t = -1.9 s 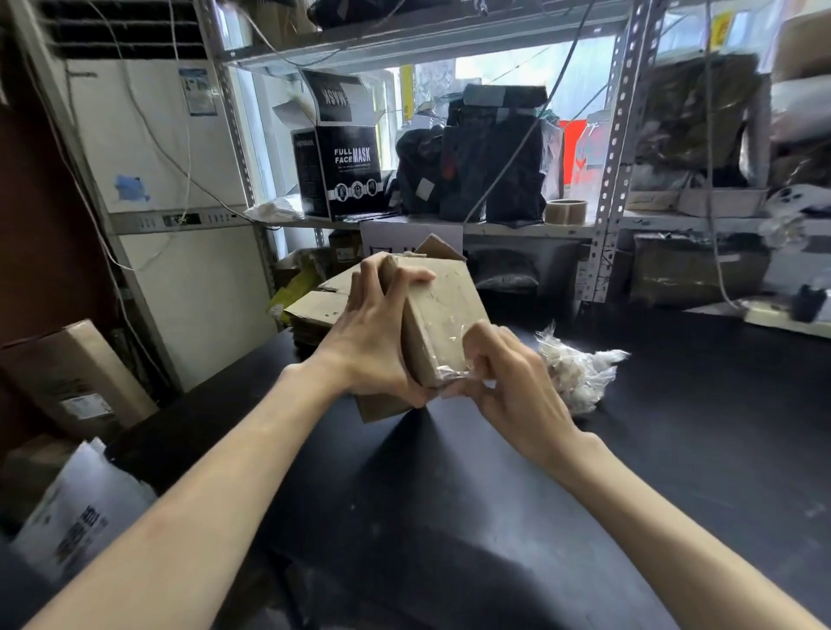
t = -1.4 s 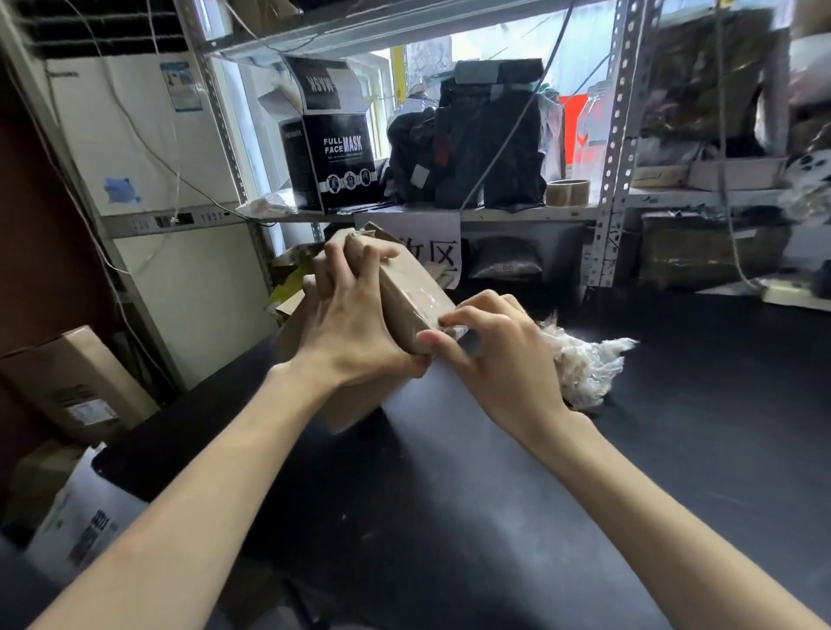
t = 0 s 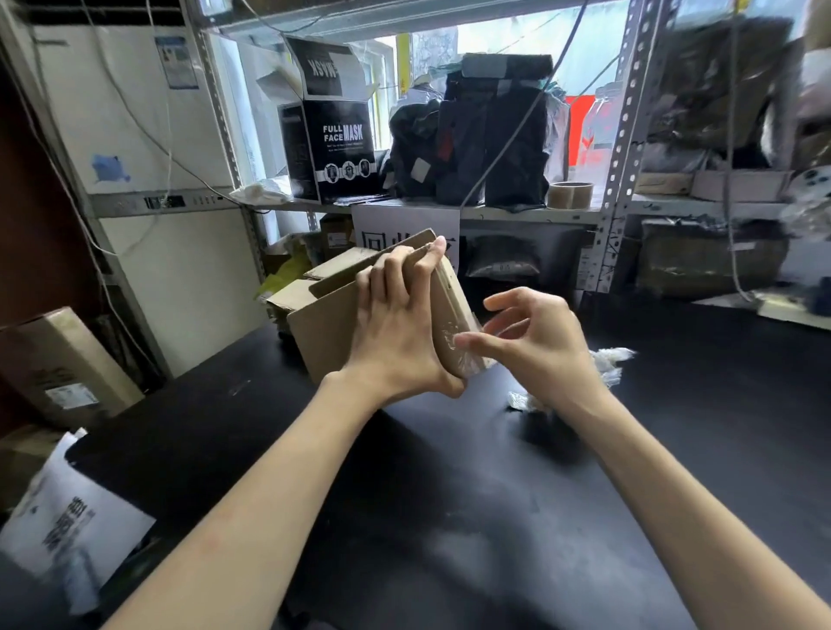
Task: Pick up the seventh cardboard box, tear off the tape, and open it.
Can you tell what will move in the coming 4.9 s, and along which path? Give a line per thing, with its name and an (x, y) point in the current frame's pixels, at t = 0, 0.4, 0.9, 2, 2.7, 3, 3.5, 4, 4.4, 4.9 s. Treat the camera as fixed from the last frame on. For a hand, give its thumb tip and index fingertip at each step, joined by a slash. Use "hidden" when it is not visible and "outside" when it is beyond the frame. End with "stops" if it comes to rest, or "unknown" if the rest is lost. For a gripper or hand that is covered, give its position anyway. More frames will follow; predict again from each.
small brown cardboard box: (384, 318) (397, 321) (377, 316) (372, 338) (370, 326) (358, 322) (361, 321) (354, 323) (368, 321) (386, 322)
strip of clear packing tape: (465, 348) (479, 362) (459, 363) (444, 422) (437, 382) (423, 340) (403, 370) (454, 326) (443, 334) (461, 335)
left hand: (465, 381)/(434, 245) (473, 384)/(450, 253) (469, 361)/(406, 224) (434, 415)/(406, 312) (417, 401)/(368, 299) (402, 371)/(334, 281) (407, 372)/(340, 282) (392, 375)/(328, 287) (407, 390)/(353, 291) (431, 384)/(382, 280)
right hand: (451, 342)/(484, 298) (470, 345)/(484, 337) (472, 370)/(454, 368) (468, 352)/(463, 363) (489, 352)/(488, 330) (477, 340)/(459, 333) (399, 384)/(399, 388) (487, 287)/(480, 303) (441, 341)/(453, 321) (435, 339)/(447, 318)

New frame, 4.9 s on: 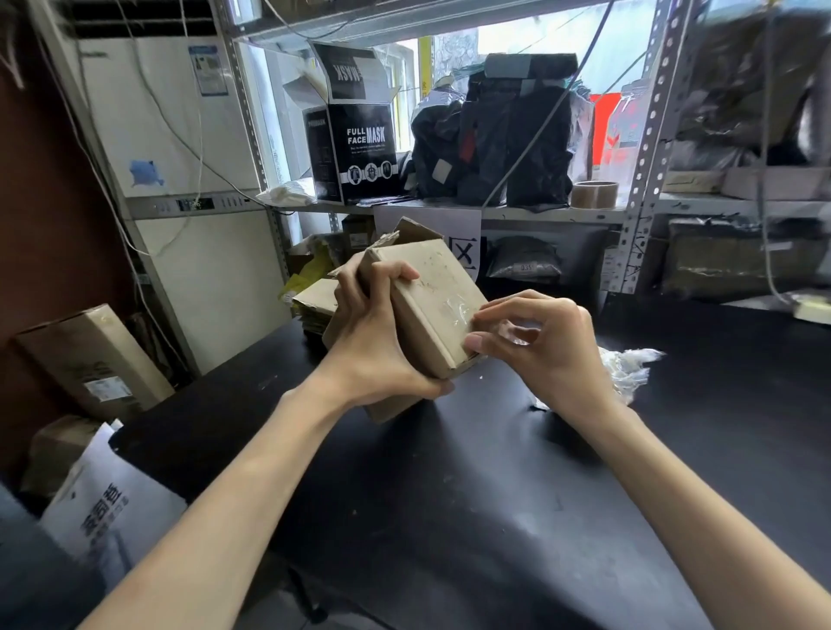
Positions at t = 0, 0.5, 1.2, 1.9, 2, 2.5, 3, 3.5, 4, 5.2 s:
small brown cardboard box: (413, 318) (427, 313) (429, 307) (438, 311) (438, 310) (437, 328) (440, 337) (436, 350) (444, 353) (464, 341)
strip of clear packing tape: (487, 333) (478, 325) (488, 325) (497, 323) (505, 315) (514, 292) (530, 294) (505, 291) (504, 305) (526, 307)
left hand: (457, 380)/(409, 278) (469, 344)/(415, 273) (486, 374)/(415, 244) (500, 376)/(418, 249) (496, 366)/(400, 243) (493, 369)/(372, 248) (477, 340)/(367, 243) (467, 335)/(356, 247) (470, 326)/(369, 244) (500, 310)/(394, 260)
right hand: (461, 336)/(472, 316) (479, 340)/(479, 341) (490, 326)/(493, 319) (514, 345)/(514, 337) (517, 320)/(519, 322) (492, 294)/(520, 297) (543, 290)/(550, 240) (508, 304)/(521, 283) (506, 301)/(515, 296) (527, 306)/(519, 288)

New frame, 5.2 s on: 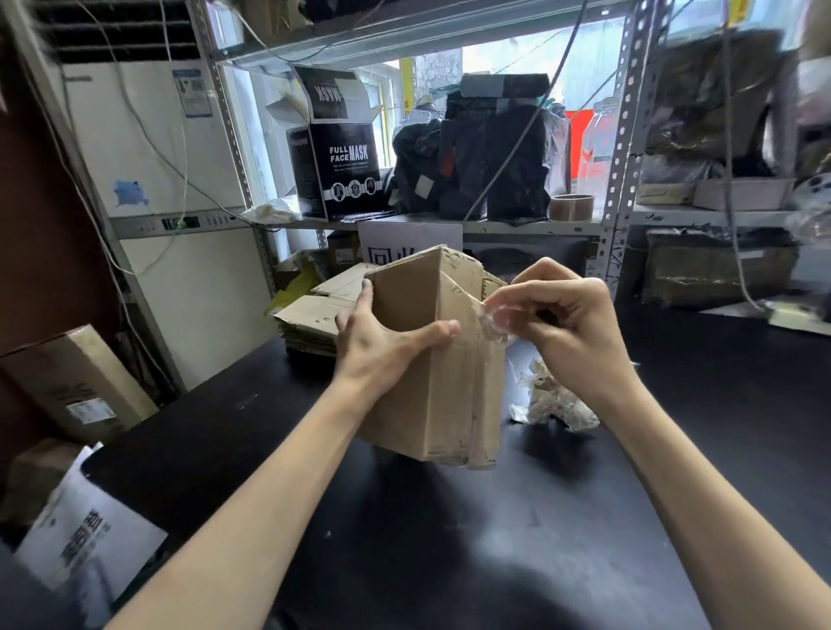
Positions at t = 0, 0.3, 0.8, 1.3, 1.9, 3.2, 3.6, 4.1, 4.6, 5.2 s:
small brown cardboard box: (435, 357) (435, 358) (457, 371) (432, 347) (425, 351) (414, 350) (435, 358) (411, 346) (434, 355) (430, 350)
strip of clear packing tape: (491, 322) (484, 308) (498, 329) (488, 332) (478, 322) (444, 343) (481, 339) (441, 331) (471, 356) (467, 342)
left hand: (465, 326)/(367, 277) (469, 337)/(368, 276) (509, 347)/(412, 262) (462, 316)/(371, 268) (445, 338)/(366, 292) (420, 336)/(363, 292) (449, 354)/(394, 287) (420, 333)/(365, 293) (443, 339)/(383, 288) (435, 333)/(381, 292)
right hand: (493, 321)/(483, 304) (487, 304)/(518, 231) (500, 317)/(489, 314) (499, 327)/(506, 285) (480, 322)/(500, 316) (443, 361)/(450, 345) (481, 352)/(521, 319) (435, 370)/(443, 324) (482, 356)/(462, 356) (496, 329)/(483, 327)

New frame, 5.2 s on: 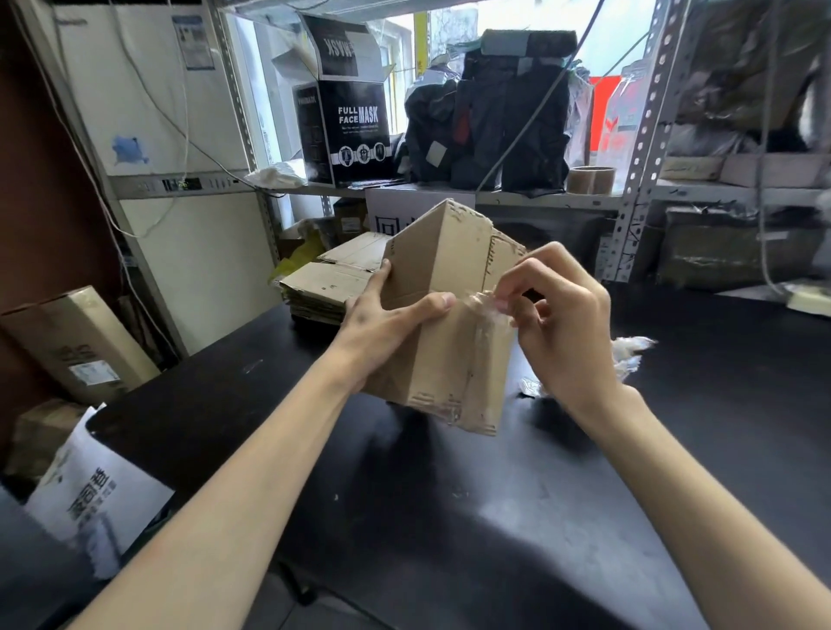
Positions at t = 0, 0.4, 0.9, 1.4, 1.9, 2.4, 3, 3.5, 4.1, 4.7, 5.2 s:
small brown cardboard box: (444, 318) (438, 316) (443, 316) (438, 313) (435, 310) (420, 307) (417, 306) (419, 303) (417, 303) (433, 300) (412, 298)
strip of clear packing tape: (486, 309) (479, 304) (466, 329) (471, 301) (460, 346) (456, 345) (451, 362) (458, 356) (459, 352) (469, 363) (478, 347)
left hand: (454, 298)/(394, 257) (444, 294)/(388, 257) (449, 293)/(392, 259) (439, 292)/(388, 259) (435, 285)/(391, 263) (420, 280)/(386, 268) (425, 287)/(372, 261) (432, 316)/(372, 255) (444, 301)/(369, 259) (460, 300)/(387, 255) (454, 284)/(365, 261)
right hand: (516, 297)/(504, 294) (484, 299)/(480, 289) (457, 332)/(468, 327) (457, 314)/(489, 296) (473, 339)/(458, 338) (444, 368)/(442, 323) (483, 340)/(455, 334) (446, 358)/(465, 332) (463, 336)/(457, 323) (488, 365)/(466, 354) (428, 359)/(453, 341)

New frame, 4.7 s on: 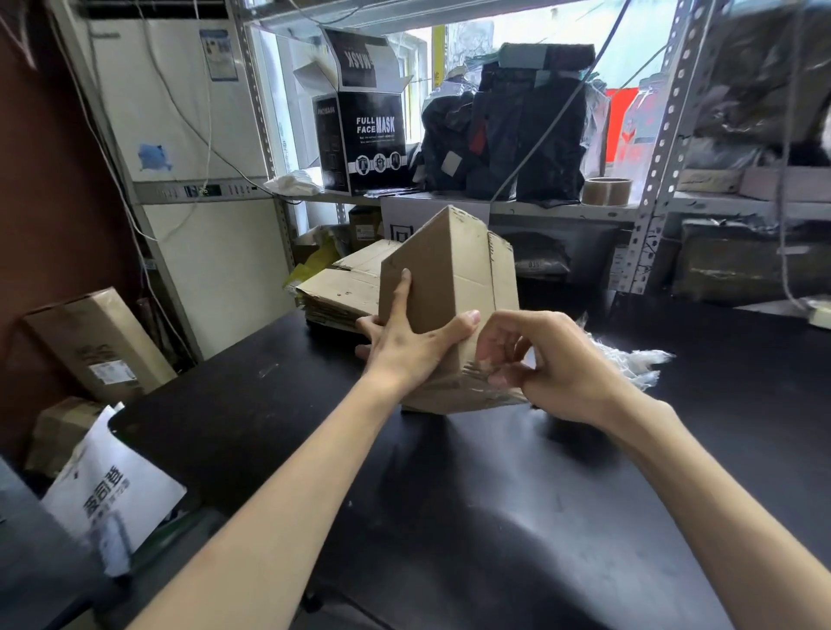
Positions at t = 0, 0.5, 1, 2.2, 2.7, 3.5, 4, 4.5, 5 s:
small brown cardboard box: (449, 309) (429, 307) (423, 311) (425, 315) (430, 314) (429, 379) stops
strip of clear packing tape: (486, 373) (495, 357) (474, 364) (475, 355) (491, 358) (504, 364) (493, 365) (497, 361) (496, 358)
left hand: (477, 310)/(404, 263) (472, 295)/(383, 269) (456, 300)/(376, 274) (467, 279)/(372, 279) (476, 285)/(383, 276) (474, 394)/(466, 294) (470, 385)/(453, 297) (476, 377)/(457, 302) (473, 374)/(450, 301)
right hand: (504, 375)/(482, 364) (445, 368)/(471, 350) (479, 338)/(484, 360) (472, 343)/(475, 340) (487, 330)/(497, 347) (514, 354)/(509, 354) (481, 348)/(475, 342) (496, 350)/(508, 348) (483, 350)/(503, 351)

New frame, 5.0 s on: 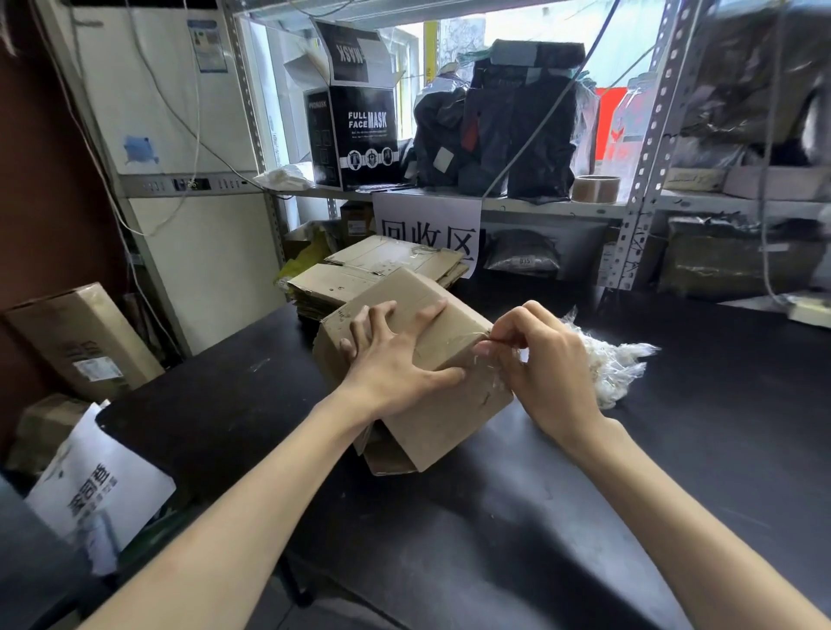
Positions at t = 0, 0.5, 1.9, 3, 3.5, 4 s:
strip of clear packing tape: (488, 351) (490, 348) (483, 353) (502, 339) (501, 326) (496, 328)
left hand: (465, 367)/(443, 295) (470, 366)/(446, 293) (465, 373)/(448, 291) (440, 385)/(406, 280) (479, 342)/(460, 298) (457, 332)/(431, 316)
right hand: (475, 343)/(495, 343) (489, 335)/(501, 342) (485, 355)/(485, 357) (505, 340)/(534, 340) (494, 339)/(528, 314) (510, 324)/(500, 312)

